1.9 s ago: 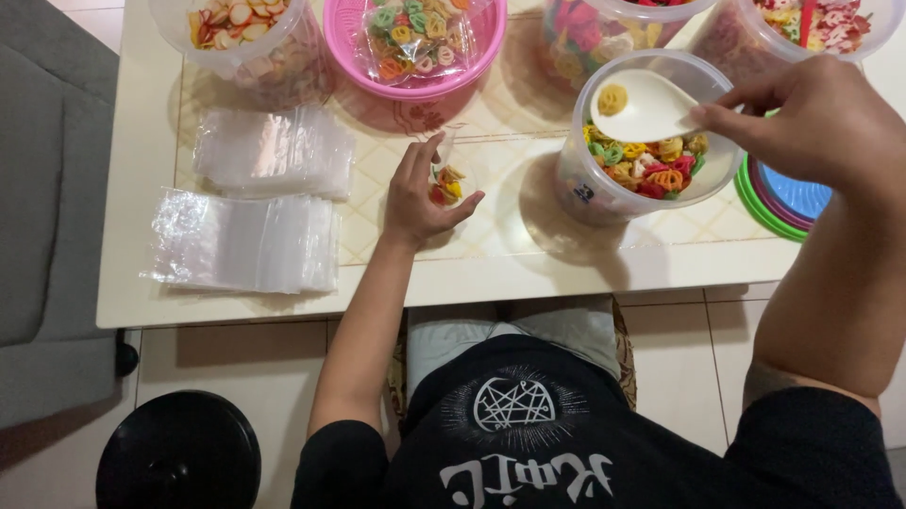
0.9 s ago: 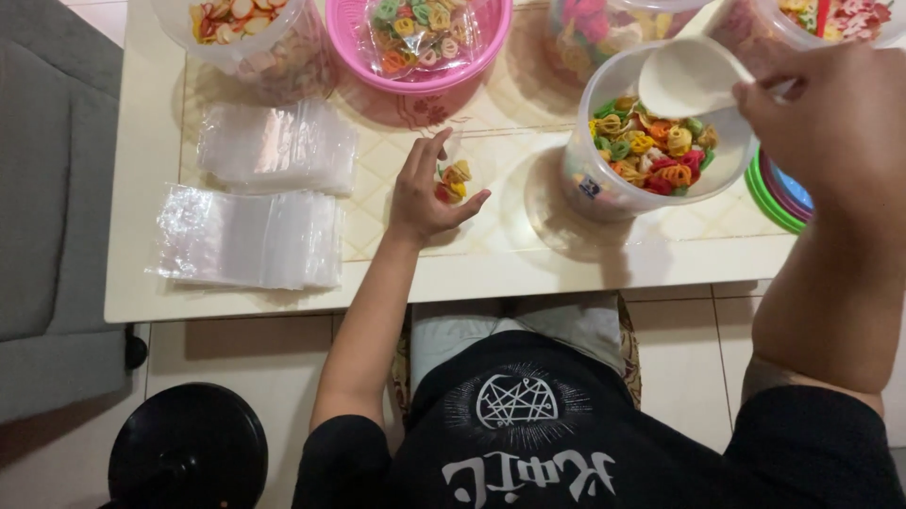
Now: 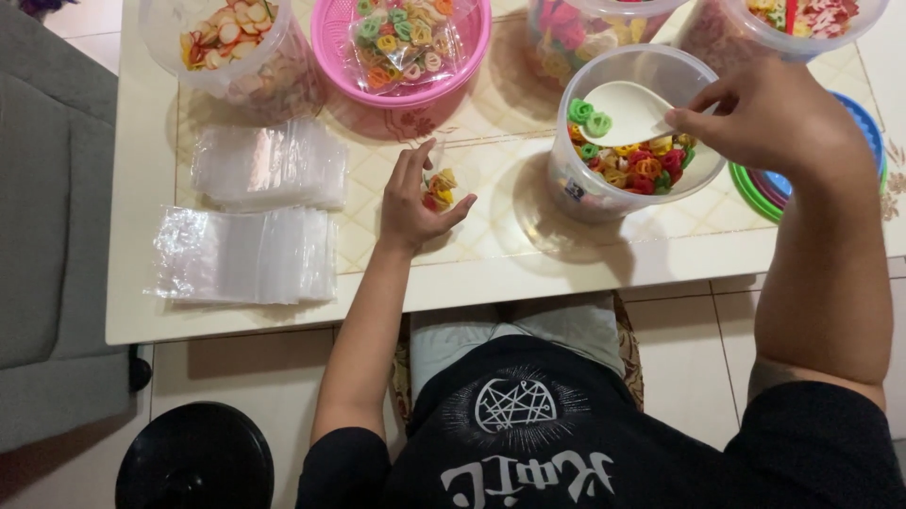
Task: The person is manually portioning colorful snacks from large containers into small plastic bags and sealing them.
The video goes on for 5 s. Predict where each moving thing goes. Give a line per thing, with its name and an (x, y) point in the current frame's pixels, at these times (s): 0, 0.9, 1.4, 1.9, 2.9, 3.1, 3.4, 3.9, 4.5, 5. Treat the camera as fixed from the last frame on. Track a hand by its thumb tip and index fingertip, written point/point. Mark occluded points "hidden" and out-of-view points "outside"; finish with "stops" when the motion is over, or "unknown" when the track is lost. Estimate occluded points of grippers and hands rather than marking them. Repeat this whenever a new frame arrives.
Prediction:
white plastic spoon: (640, 115) (578, 102) (594, 79) (632, 134) stops
small clear bag of colorful snacks: (442, 184) (445, 186) (440, 182) (417, 159) (415, 168) (428, 168) (418, 165) stops
left hand: (474, 196)/(434, 143) (476, 197)/(436, 143) (473, 196)/(429, 140) (418, 158)/(401, 131) (414, 139)/(407, 120) (422, 152)/(432, 132) (420, 152)/(427, 138) (424, 153)/(423, 137) (412, 155)/(421, 135) (410, 156)/(416, 133)
right hand: (671, 118)/(690, 127) (619, 103)/(638, 112) (631, 94)/(648, 79) (573, 186)/(595, 153) (426, 187)/(425, 167) (434, 187)/(433, 173) (436, 200)/(435, 176) (436, 204)/(437, 180) (441, 200)/(447, 186) (444, 186)/(438, 174)

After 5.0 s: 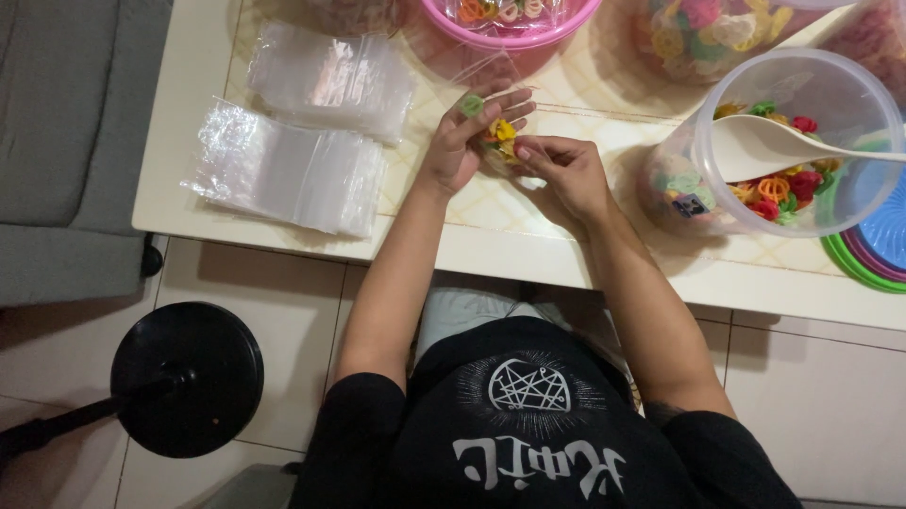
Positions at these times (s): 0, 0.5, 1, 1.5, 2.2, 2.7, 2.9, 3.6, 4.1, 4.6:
small clear bag of colorful snacks: (497, 122) (496, 124) (497, 118) (509, 122) (517, 121) (525, 118) (524, 118) (518, 120) (514, 121) (508, 127)
left hand: (496, 111)/(510, 86) (500, 116)/(516, 90) (488, 106)/(505, 75) (496, 105)/(523, 92) (529, 137)/(533, 101) (541, 137)/(532, 129) (540, 137)/(532, 118) (539, 131)/(526, 124) (529, 123)/(525, 107) (510, 126)/(514, 102)
right hand: (519, 152)/(514, 137) (518, 155)/(517, 149) (530, 142)/(520, 138) (525, 149)/(524, 136) (520, 153)/(532, 129) (538, 141)/(541, 127) (529, 145)/(534, 129) (517, 155)/(527, 138) (518, 149)/(521, 132) (518, 156)/(517, 139)

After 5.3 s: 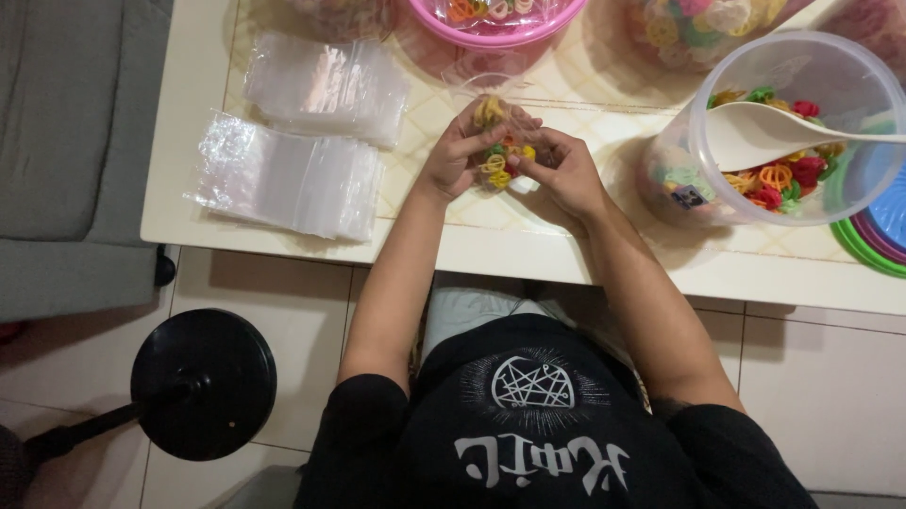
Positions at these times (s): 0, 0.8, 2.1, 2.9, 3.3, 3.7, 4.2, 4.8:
left hand: (506, 130)/(511, 103) (500, 116)/(507, 96) (517, 125)/(516, 101) (499, 119)/(510, 92) (508, 129)/(521, 111) (504, 124)/(517, 107) (508, 124)/(519, 105) (484, 106)/(506, 94)
right hand: (503, 160)/(508, 135) (511, 153)/(513, 134) (508, 153)/(516, 136) (508, 159)/(511, 131) (514, 148)/(513, 150) (523, 149)/(513, 136) (516, 153)/(508, 137) (522, 147)/(512, 132)

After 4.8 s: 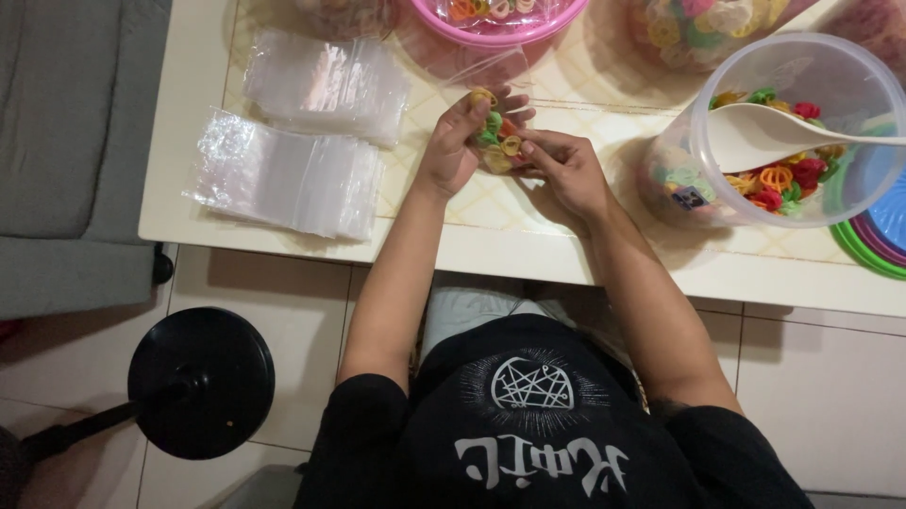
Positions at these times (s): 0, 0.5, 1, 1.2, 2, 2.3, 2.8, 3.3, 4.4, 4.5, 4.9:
small clear bag of colorful snacks: (497, 120) (492, 122) (495, 116) (499, 117) (496, 127) (491, 122) (513, 127) (494, 126) (480, 139) (481, 139) (493, 164)
left hand: (486, 106)/(508, 93) (491, 105)/(496, 99) (500, 107)/(512, 102) (481, 93)/(500, 86) (481, 94)/(510, 85) (445, 89)/(484, 76) (483, 136)/(507, 95) (479, 99)/(479, 74) (520, 133)/(485, 91) (519, 129)/(482, 107) (521, 126)/(505, 119)
right hand: (524, 147)/(513, 131) (513, 156)/(510, 134) (519, 148)/(514, 130) (519, 145)/(521, 122) (524, 139)/(528, 117) (528, 139)/(533, 122) (560, 117)/(568, 104) (540, 133)/(549, 125) (807, 137)/(826, 119) (842, 128)/(871, 104) (830, 142)/(846, 140)

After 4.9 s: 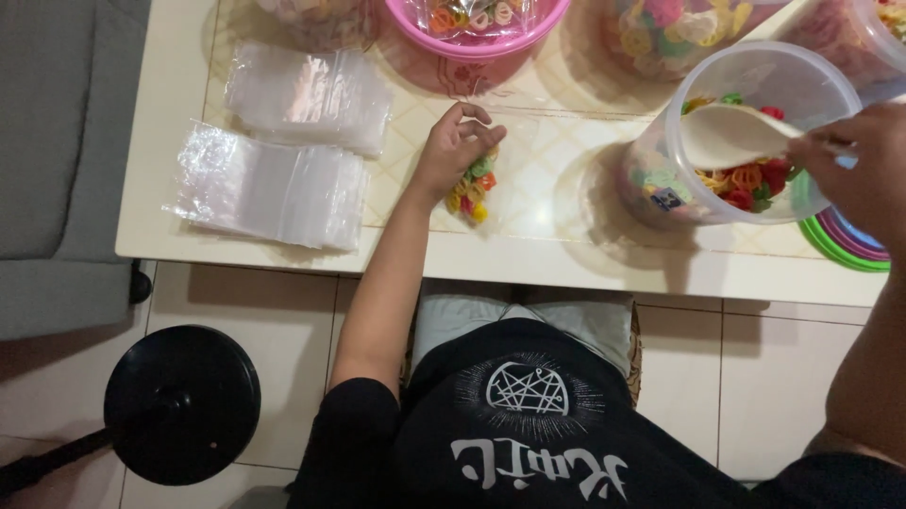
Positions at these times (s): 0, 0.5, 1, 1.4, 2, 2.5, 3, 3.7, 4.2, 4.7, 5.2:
white plastic spoon: (743, 137) (730, 138) (725, 159) (734, 162) (735, 154) (725, 155) (738, 149) (682, 112) (695, 79) (729, 154) (753, 125)
small clear bag of colorful snacks: (474, 170) (475, 152) (497, 162) (498, 160) (499, 160) (501, 163) (502, 164) (527, 169) (522, 176) stops
left hand: (500, 132)/(484, 126) (485, 112)/(475, 112) (542, 180)/(496, 112) (539, 172)/(507, 106) (536, 173)/(506, 106) (536, 177)/(507, 110) (538, 177)/(510, 110) (564, 196)/(536, 101) stops
right hand: (791, 141)/(805, 140) (767, 151)/(780, 131) (762, 170)/(779, 160) (780, 171)/(797, 169) (786, 164)/(801, 163) (762, 160)/(776, 155) (790, 156)/(808, 160) (738, 119)/(751, 119) (754, 92)/(770, 87) (772, 161)/(797, 160) (800, 137)/(830, 134)

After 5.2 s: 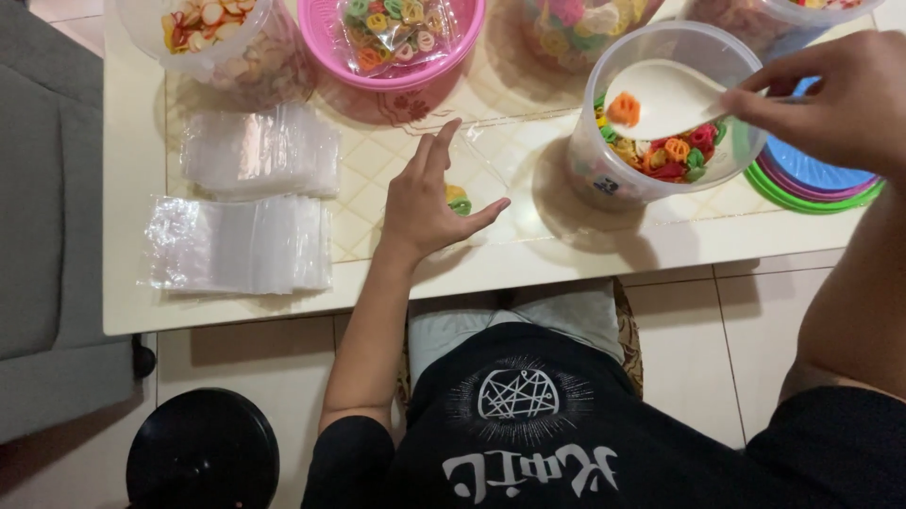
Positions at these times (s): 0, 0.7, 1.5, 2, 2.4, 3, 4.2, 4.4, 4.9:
white plastic spoon: (674, 100) (599, 100) (663, 143) (678, 85) (580, 126) (653, 123) (680, 93) (620, 124) (695, 79)
small clear bag of colorful snacks: (464, 191) (474, 194) (470, 192) (475, 195) (484, 195) (476, 194) (483, 198) (497, 202) (489, 201)
left hand: (507, 204)/(460, 121) (522, 211)/(471, 121) (513, 207)/(465, 122) (519, 211)/(474, 123) (526, 216)/(481, 125) (514, 210)/(471, 129) (521, 218)/(479, 130) (536, 226)/(493, 131) (528, 223)/(488, 144)
right hand: (715, 104)/(744, 95) (643, 105)/(663, 99) (702, 139)/(722, 136) (731, 80)/(748, 79) (627, 120)/(642, 113) (685, 121)/(713, 122) (729, 94)/(756, 96) (666, 124)/(695, 114) (737, 87)/(760, 80)

